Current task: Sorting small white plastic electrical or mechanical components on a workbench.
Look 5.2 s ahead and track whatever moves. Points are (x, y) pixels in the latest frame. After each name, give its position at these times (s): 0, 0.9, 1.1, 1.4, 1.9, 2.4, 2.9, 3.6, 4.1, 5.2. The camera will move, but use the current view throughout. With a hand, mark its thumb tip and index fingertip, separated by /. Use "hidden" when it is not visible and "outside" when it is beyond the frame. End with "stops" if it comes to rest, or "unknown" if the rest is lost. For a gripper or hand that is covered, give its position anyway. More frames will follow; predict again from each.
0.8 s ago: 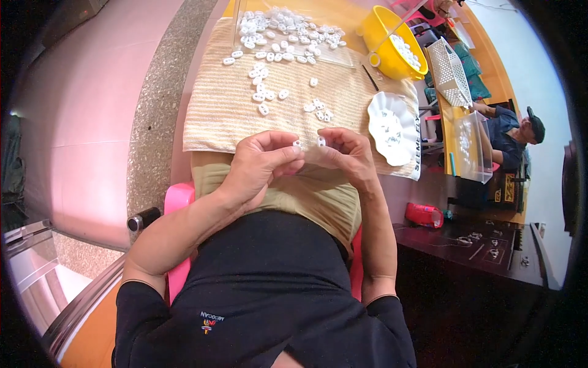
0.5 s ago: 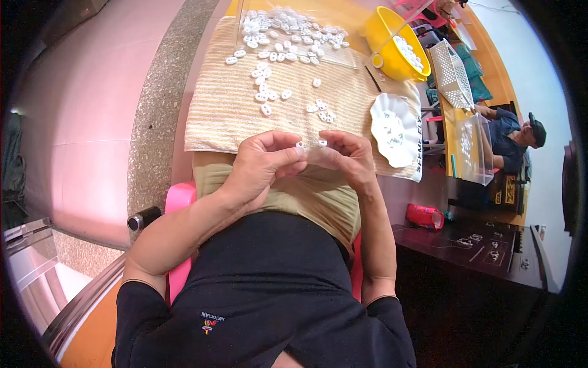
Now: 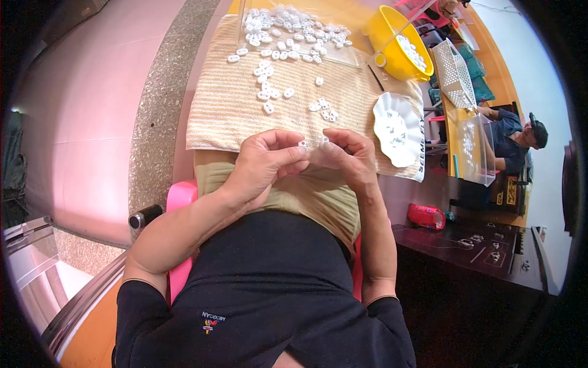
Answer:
small white plastic housing half: (302, 144) (304, 147) (304, 148) (305, 149) (306, 151) (308, 152) (308, 153) (311, 153) (315, 156) (316, 161)
small white plastic housing half with metal inserts: (325, 140) (319, 146) (319, 146) (318, 147) (316, 150) (314, 153) (313, 155) (317, 154) (317, 157) (318, 161)
left hand: (299, 148)/(300, 142) (302, 152)/(303, 145) (303, 153)/(304, 145) (305, 153)/(305, 147) (305, 154)/(307, 149) (305, 155)/(308, 149) (305, 157)/(308, 151) (306, 153)/(310, 148) (307, 153)/(310, 151) (309, 157)/(308, 157)
right hand: (325, 145)/(322, 134) (320, 154)/(315, 138) (319, 154)/(315, 138) (320, 154)/(315, 139) (318, 158)/(313, 141) (316, 160)/(312, 144) (315, 162)/(311, 148) (316, 162)/(313, 147) (315, 165)/(314, 148) (314, 168)/(314, 154)

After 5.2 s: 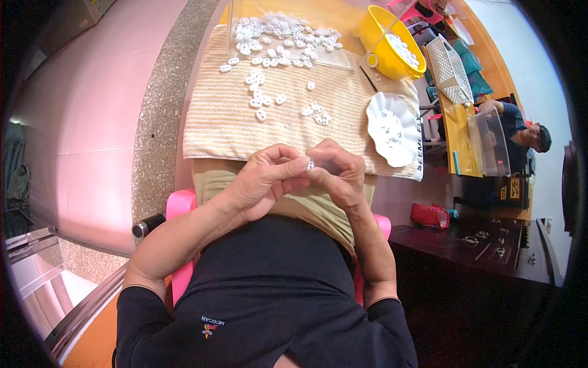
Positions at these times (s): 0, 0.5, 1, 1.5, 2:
right hand: (307, 172)/(306, 158) (305, 171)/(308, 156) (392, 105)/(391, 101) (391, 53)/(392, 47) (324, 98)/(325, 90)

